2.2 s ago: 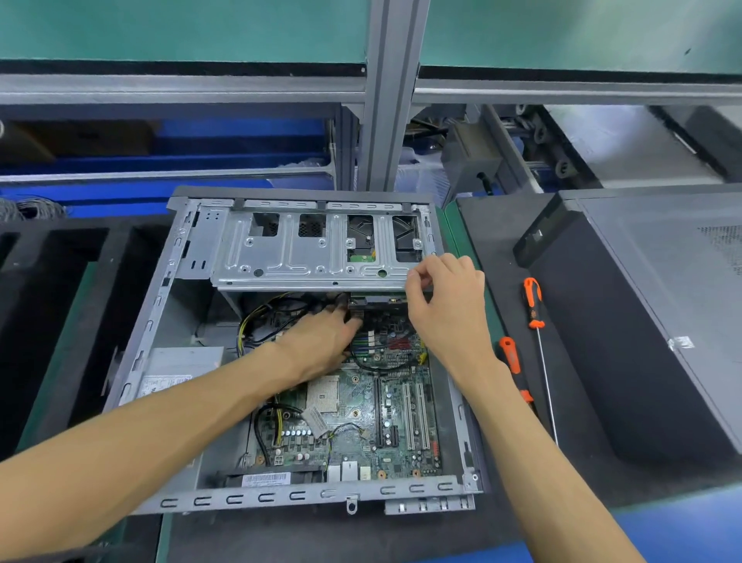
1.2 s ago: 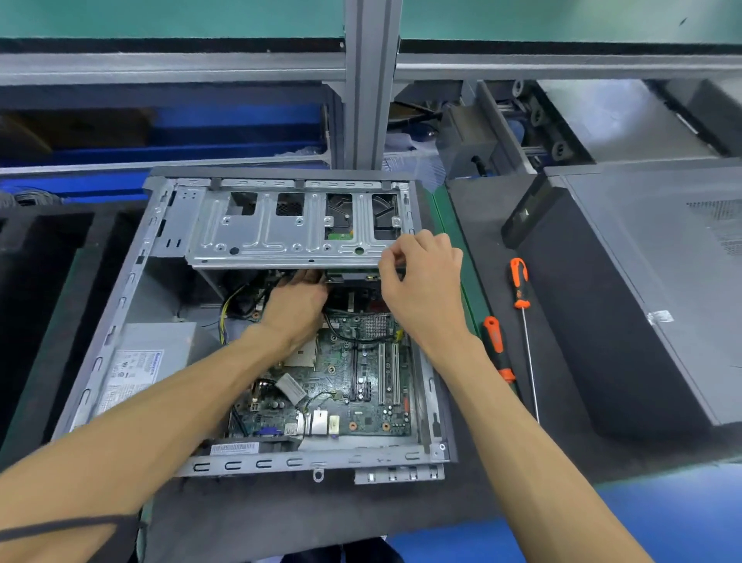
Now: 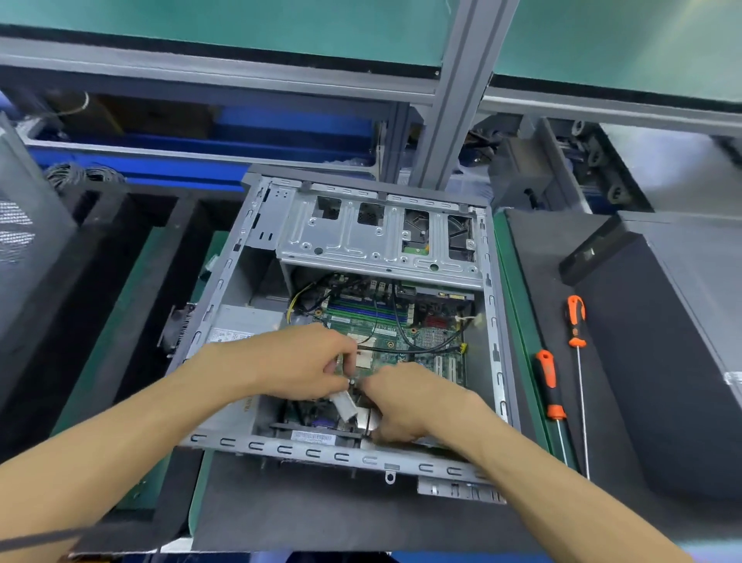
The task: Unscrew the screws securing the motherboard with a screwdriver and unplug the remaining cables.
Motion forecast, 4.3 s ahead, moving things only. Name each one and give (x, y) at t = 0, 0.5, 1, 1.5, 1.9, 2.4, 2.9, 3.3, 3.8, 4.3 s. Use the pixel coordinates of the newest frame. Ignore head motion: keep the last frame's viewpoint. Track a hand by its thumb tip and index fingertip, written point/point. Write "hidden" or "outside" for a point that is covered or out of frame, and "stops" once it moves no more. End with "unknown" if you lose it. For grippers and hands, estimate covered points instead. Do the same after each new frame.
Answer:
green motherboard: (380, 363) (378, 359) (380, 356) (382, 347) (383, 353) (381, 355) (392, 354) (386, 369) (392, 380) (381, 435)
left hand: (353, 381)/(355, 373) (371, 422)/(356, 403) (302, 390)/(298, 400) (317, 384)/(338, 374) (349, 409)/(329, 391) (339, 416)/(355, 360) (352, 391)/(354, 351) (305, 383)/(329, 362) unknown
right hand: (369, 428)/(373, 398) (371, 427)/(380, 402) (380, 424)/(386, 398) (384, 411)/(396, 387) (380, 414)/(389, 386) (378, 406)/(386, 380) (405, 384)/(408, 373) (386, 367)/(383, 356) (487, 361)/(511, 431) (456, 386)/(443, 376)

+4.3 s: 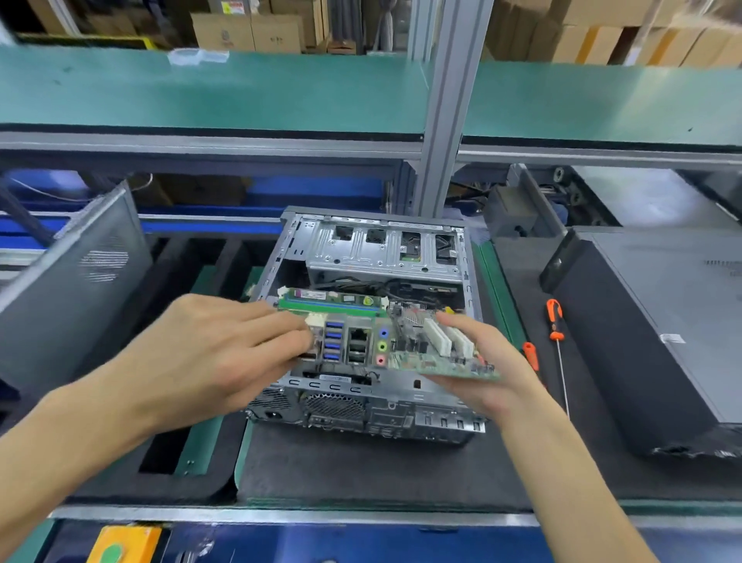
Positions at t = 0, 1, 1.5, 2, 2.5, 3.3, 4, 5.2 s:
green motherboard: (377, 337) (334, 371) (305, 379) (351, 391) (361, 389) (353, 389) (357, 367) (594, 348)
black cable with yellow plug: (409, 306) (409, 306) (409, 306) (409, 306) (438, 288) (428, 291) stops
left hand: (280, 375)/(298, 353) (284, 337)/(256, 341) (239, 350)/(205, 351) (436, 277)/(439, 271) (445, 290)/(429, 295) (376, 224)/(375, 251) (333, 272)/(324, 280) (572, 243)/(548, 258)
right hand: (428, 319)/(422, 320) (414, 359)/(415, 354) (384, 336)/(398, 342) (420, 330)/(438, 329) (433, 305)/(430, 312) (429, 315)/(430, 308) (435, 280)/(432, 271) (689, 293)/(680, 303)

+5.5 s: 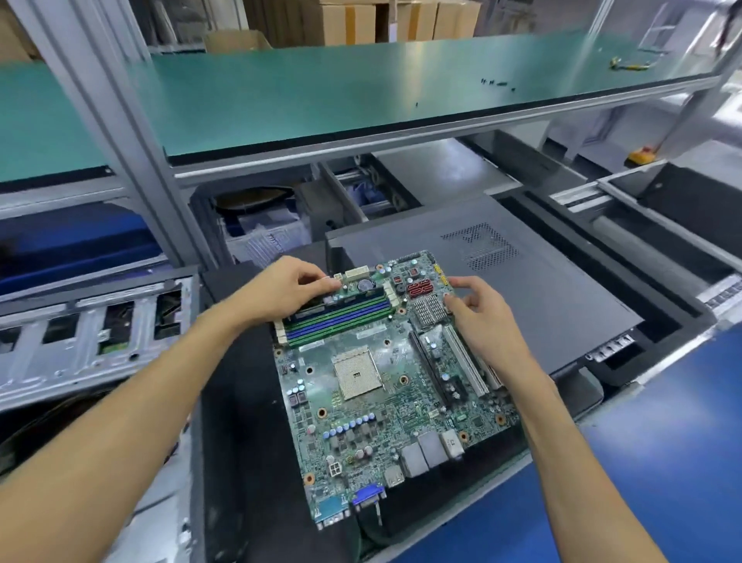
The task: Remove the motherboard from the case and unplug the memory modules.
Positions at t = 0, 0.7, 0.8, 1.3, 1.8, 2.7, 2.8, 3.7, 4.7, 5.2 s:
green motherboard: (388, 371) (429, 338) (429, 339) (415, 329) stops
black data cables with white labels: hidden hidden hidden hidden (82, 460) hidden hidden (62, 478) outside outside
black cable with yellow plug: (128, 395) (128, 395) (128, 395) (128, 395) (128, 395) (124, 491) (135, 485) (67, 472) outside outside
left hand: (341, 279)/(332, 298) (397, 264)/(369, 265) (393, 262)/(365, 263) (325, 252)/(324, 259) outside/(11, 335) (106, 489)/(133, 488) (113, 491)/(150, 476) (93, 487)/(53, 494) outside outside
right hand: (447, 291)/(443, 279) (480, 277)/(483, 271) (478, 275)/(487, 266) (421, 241)/(428, 234) (151, 334)/(177, 299) (168, 366)/(193, 318) (167, 366)/(193, 318) (164, 365)/(189, 317) (50, 526)/(40, 470) (101, 515)/(128, 483)

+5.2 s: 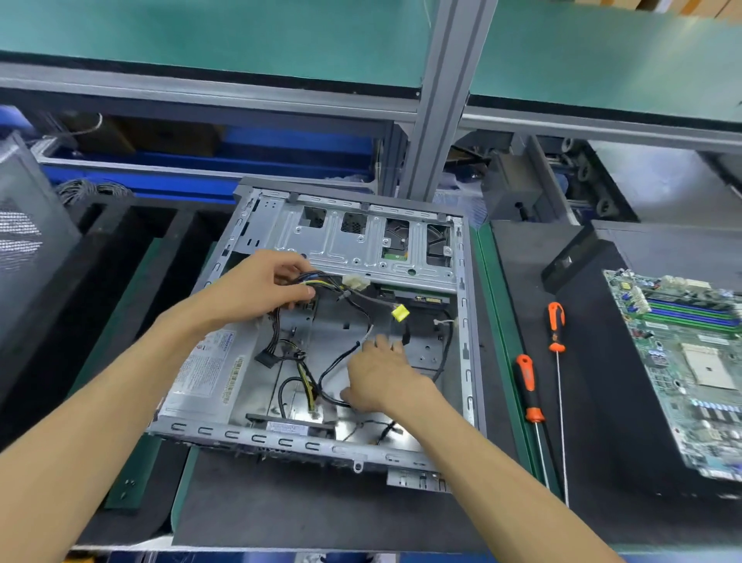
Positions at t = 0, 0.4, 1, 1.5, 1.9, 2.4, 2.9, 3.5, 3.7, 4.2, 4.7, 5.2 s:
black data cables with white labels: (304, 284) (291, 245) (286, 218) (196, 153) (130, 186) (113, 245) (208, 271) (183, 276) stops
black cable with yellow plug: (377, 301) (411, 362) stops
left hand: (315, 291)/(317, 287) (303, 242)/(304, 247) (278, 225)/(306, 226) (190, 207)/(214, 209) (134, 248)/(149, 246) (106, 265)/(114, 269) (182, 258)/(175, 252) (337, 334)/(359, 327) (379, 372)/(381, 302) (359, 329)/(390, 321) (433, 388)/(419, 383) (357, 352)/(355, 345)
right hand: (349, 385)/(361, 369) (303, 372)/(325, 390) (308, 227)/(312, 226) (290, 138)/(306, 177) (172, 193)/(135, 190) (159, 212)/(136, 217) (212, 203)/(190, 210) (395, 206)/(364, 241) (456, 237)/(426, 272) (471, 281)/(455, 278) (468, 285)/(473, 275) (466, 289)/(469, 285)

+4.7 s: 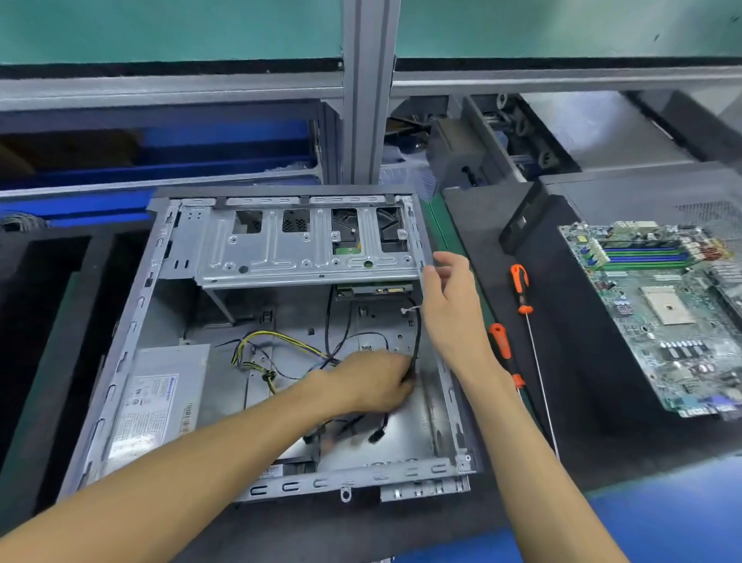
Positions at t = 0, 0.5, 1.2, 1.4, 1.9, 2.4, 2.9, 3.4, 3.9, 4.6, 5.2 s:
small screws: hidden hidden (472, 332) (472, 332) (460, 330) (478, 308) (466, 315) (489, 274) hidden hidden hidden
left hand: (412, 380)/(396, 377) (324, 362)/(321, 353) (385, 287)/(402, 279) (409, 295)/(435, 311) (403, 297)/(430, 312) (400, 288)/(426, 303) (400, 288)/(426, 303) (393, 272)/(419, 270) (254, 291)/(260, 277) (28, 450)/(55, 449) (153, 300)/(153, 306)
right hand: (429, 268)/(433, 255) (428, 272)/(430, 266) (477, 348)/(459, 347) (506, 374)/(493, 363) (451, 333)/(447, 333) (464, 309)/(458, 312) (456, 319)/(454, 315) (465, 283)/(466, 284) (235, 317)/(226, 311) outside (316, 241)/(332, 223)

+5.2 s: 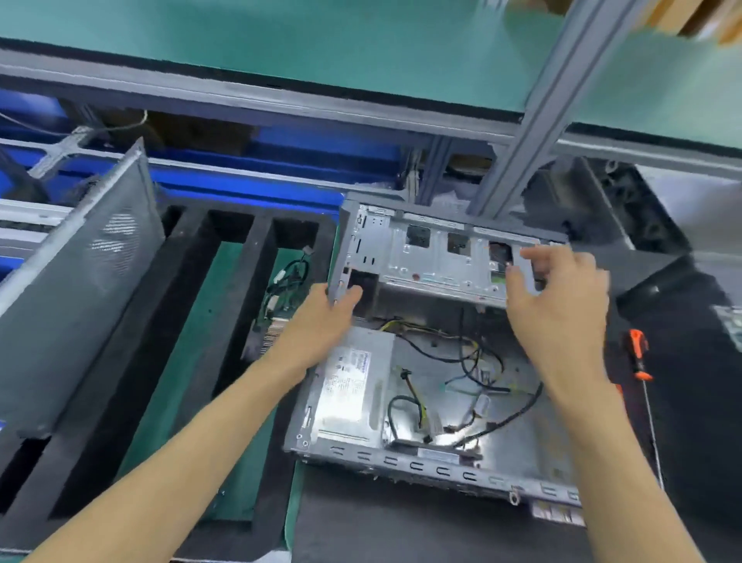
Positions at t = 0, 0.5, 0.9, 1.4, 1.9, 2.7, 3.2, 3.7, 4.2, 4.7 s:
green motherboard: (732, 325) (732, 325) (732, 325) (732, 325) (732, 325) (732, 325) (732, 325) (732, 325) (732, 325) outside
open computer case: (446, 348) (446, 351) (496, 309) (507, 263) (503, 275) (471, 268) (464, 195) (470, 199) (449, 204) (449, 204)
left hand: (355, 286)/(335, 290) (345, 298)/(327, 300) (379, 311)/(378, 316) (387, 312)/(354, 335) (418, 202)/(330, 144) (359, 182)/(322, 172) (366, 170)/(340, 163) (402, 188)/(353, 174) (433, 289)/(435, 277) outside
right hand: (516, 270)/(528, 257) (578, 373)/(587, 369) (635, 260)/(632, 250) (626, 146)/(618, 113) (701, 119)/(680, 96) unknown

